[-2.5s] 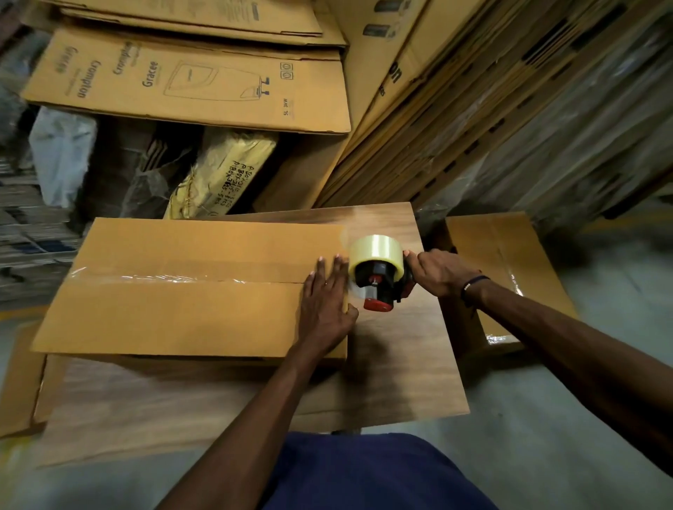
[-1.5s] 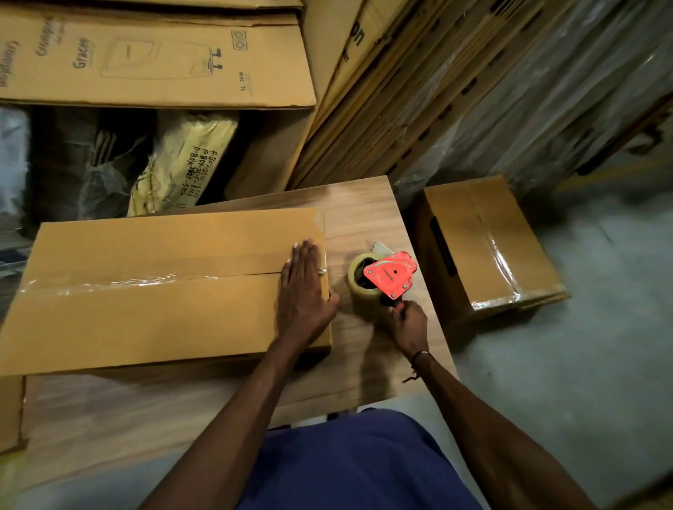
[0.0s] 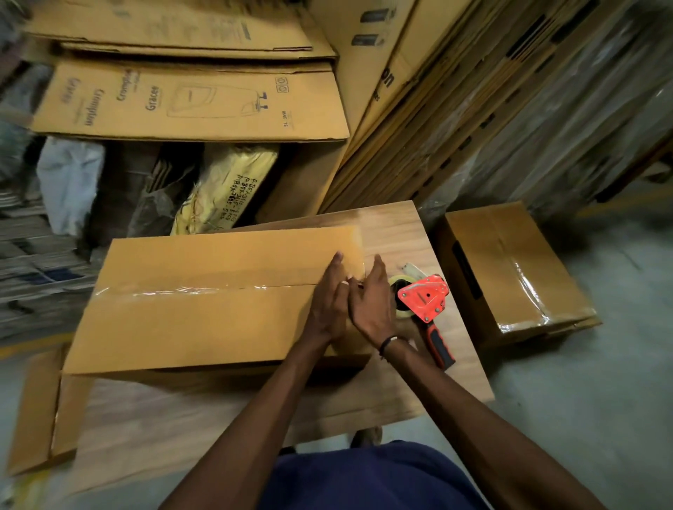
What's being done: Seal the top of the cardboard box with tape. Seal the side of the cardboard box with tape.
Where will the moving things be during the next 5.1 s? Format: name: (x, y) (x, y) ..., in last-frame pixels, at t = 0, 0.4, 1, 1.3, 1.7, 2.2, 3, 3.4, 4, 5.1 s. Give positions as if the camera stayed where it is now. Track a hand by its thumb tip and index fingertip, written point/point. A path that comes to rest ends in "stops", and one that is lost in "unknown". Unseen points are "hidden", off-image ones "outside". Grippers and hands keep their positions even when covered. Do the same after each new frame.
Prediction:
brown cardboard box: (223, 298) (223, 298) (223, 298) (223, 298) (224, 309) (243, 311) (263, 263) stops
red tape dispenser with clear tape roll: (421, 302) (421, 302) (421, 302) (421, 302) (421, 302) (421, 302) (421, 302) (421, 302) (414, 298) (350, 222)

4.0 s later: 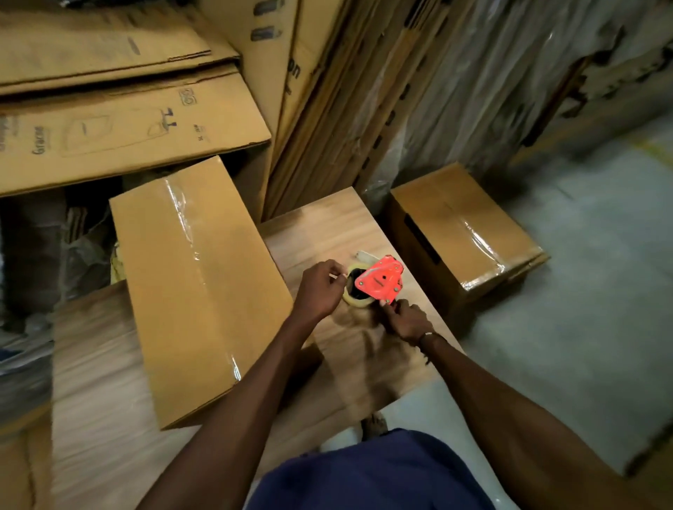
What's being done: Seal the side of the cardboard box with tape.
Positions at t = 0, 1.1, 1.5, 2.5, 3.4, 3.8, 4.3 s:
red tape dispenser with clear tape roll: (375, 283) (285, 228) (189, 293) (240, 332) (239, 349) stops
left hand: (341, 277)/(346, 277) (241, 272)/(258, 282) (185, 373)/(190, 358) (132, 426)/(146, 434) (161, 423)/(170, 434) (137, 419)/(151, 427) (182, 398)/(175, 427)
right hand: (380, 300)/(397, 316) (321, 213)/(341, 258) (214, 285)/(259, 312) (253, 323)/(293, 353) (246, 334)/(301, 351) (245, 332)/(290, 358) (254, 335)/(290, 341)

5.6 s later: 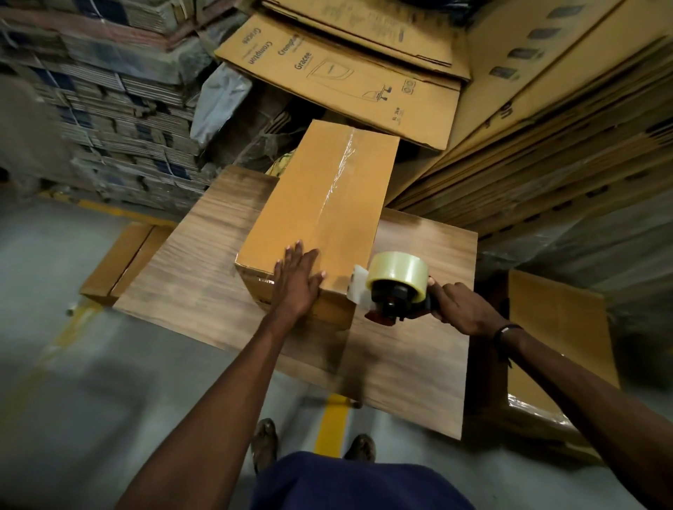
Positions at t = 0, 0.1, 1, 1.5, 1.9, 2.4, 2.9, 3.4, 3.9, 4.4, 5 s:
red tape dispenser with clear tape roll: (394, 288) (388, 289) (383, 281) (383, 281) (387, 284) (383, 279) (380, 278) (383, 278) (400, 284) (419, 302) (410, 317)
left hand: (322, 272)/(316, 252) (323, 273)/(320, 259) (366, 244)/(367, 267) (356, 243)/(357, 264) (387, 239)/(375, 269) (370, 239)/(356, 266) (364, 238)/(351, 267) (366, 239)/(353, 264) (378, 247)/(372, 269) (373, 256)/(373, 266) (371, 257)/(372, 265)
right hand: (430, 282)/(436, 309) (424, 277)/(434, 312) (412, 264)/(431, 296) (413, 267)/(431, 300) (418, 268)/(436, 295) (413, 263)/(430, 296) (413, 257)/(429, 285) (414, 262)/(430, 291) (435, 273)/(449, 305) (422, 336)/(428, 343) (408, 355)/(415, 358)

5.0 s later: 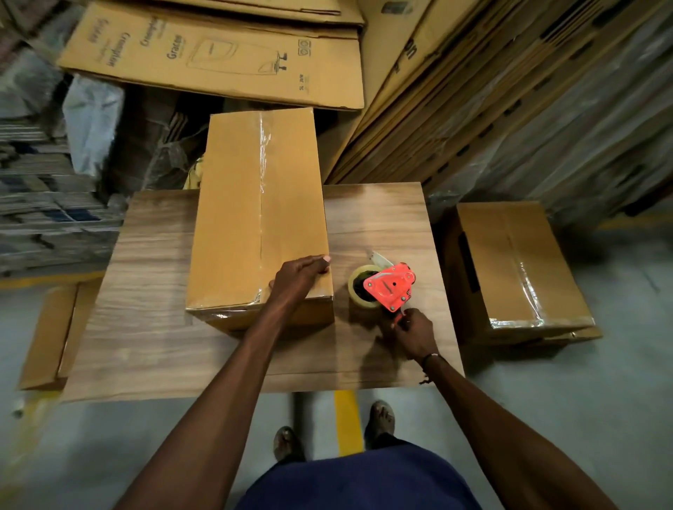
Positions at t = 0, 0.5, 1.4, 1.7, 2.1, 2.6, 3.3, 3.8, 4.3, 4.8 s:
left hand: (328, 252)/(332, 257) (312, 258)/(323, 263) (250, 309)/(261, 297) (249, 319)/(256, 287) (209, 313)/(220, 279) (190, 316)/(211, 282) (183, 316)/(203, 277) (198, 322)/(188, 278) (248, 294)/(185, 294) (216, 283)/(197, 299)
right hand: (395, 326)/(402, 325) (327, 286)/(325, 282) (271, 302)/(273, 293) (292, 308)/(276, 290) (317, 303)/(310, 275) (327, 302)/(307, 284) (322, 298)/(305, 281) (309, 311)/(323, 252) (248, 293)/(319, 277) (279, 286)/(329, 271)

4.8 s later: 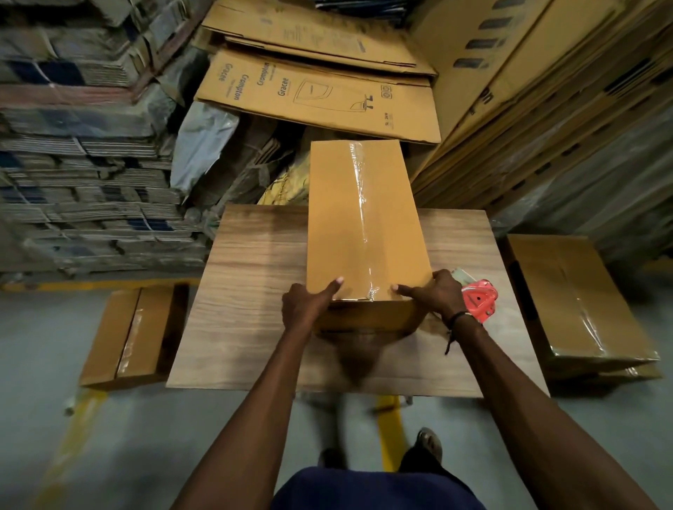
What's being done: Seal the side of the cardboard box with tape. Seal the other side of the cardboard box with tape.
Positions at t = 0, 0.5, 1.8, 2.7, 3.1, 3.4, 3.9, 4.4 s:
brown cardboard box: (366, 231) (366, 230) (303, 247) (298, 235) (318, 230) (322, 235) (325, 237) (339, 241)
left hand: (343, 279)/(312, 295) (314, 302)/(307, 304) (283, 257)/(264, 264) (227, 217)/(207, 204) (261, 258)/(230, 248) (256, 226)/(216, 204) (259, 238)/(245, 207) (298, 276)/(276, 245)
right hand: (393, 286)/(430, 278) (397, 280)/(412, 269) (346, 213)/(359, 207) (291, 272)/(294, 237) (346, 250)/(341, 225) (337, 249)/(350, 232) (339, 257)/(362, 237) (363, 274)/(382, 258)

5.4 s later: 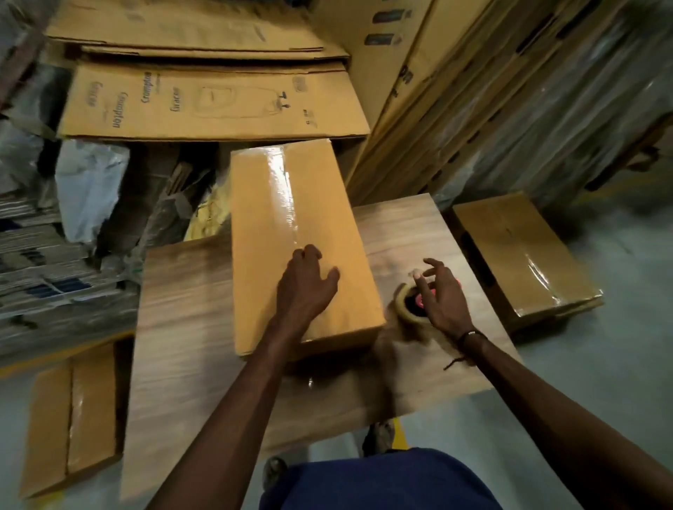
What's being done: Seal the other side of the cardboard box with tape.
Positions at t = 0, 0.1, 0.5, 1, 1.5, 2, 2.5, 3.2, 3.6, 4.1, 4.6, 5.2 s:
red tape dispenser with clear tape roll: (421, 302) (421, 302) (431, 303) (439, 271) (418, 220) (318, 247) (266, 290) (328, 302) (322, 309) (319, 314) (309, 320) (384, 298)
left hand: (337, 268)/(319, 257) (376, 261)/(365, 257) (414, 285)/(415, 284) (402, 274)/(408, 276) (392, 259)/(403, 267) (288, 311)/(299, 297) (232, 341)/(243, 330) (230, 343)/(234, 358) (232, 344)/(237, 357) (241, 346)/(232, 346) (257, 339)/(239, 343) (296, 331)/(239, 325)
right hand: (418, 274)/(424, 262) (449, 284)/(455, 279) (439, 329)/(454, 335) (468, 281)/(480, 300) (460, 219)/(456, 262) (353, 246)/(357, 277) (301, 283)/(315, 321) (361, 298)/(366, 330) (354, 307)/(371, 329) (353, 310)/(367, 328) (347, 307)/(348, 302) (424, 307)/(416, 290)

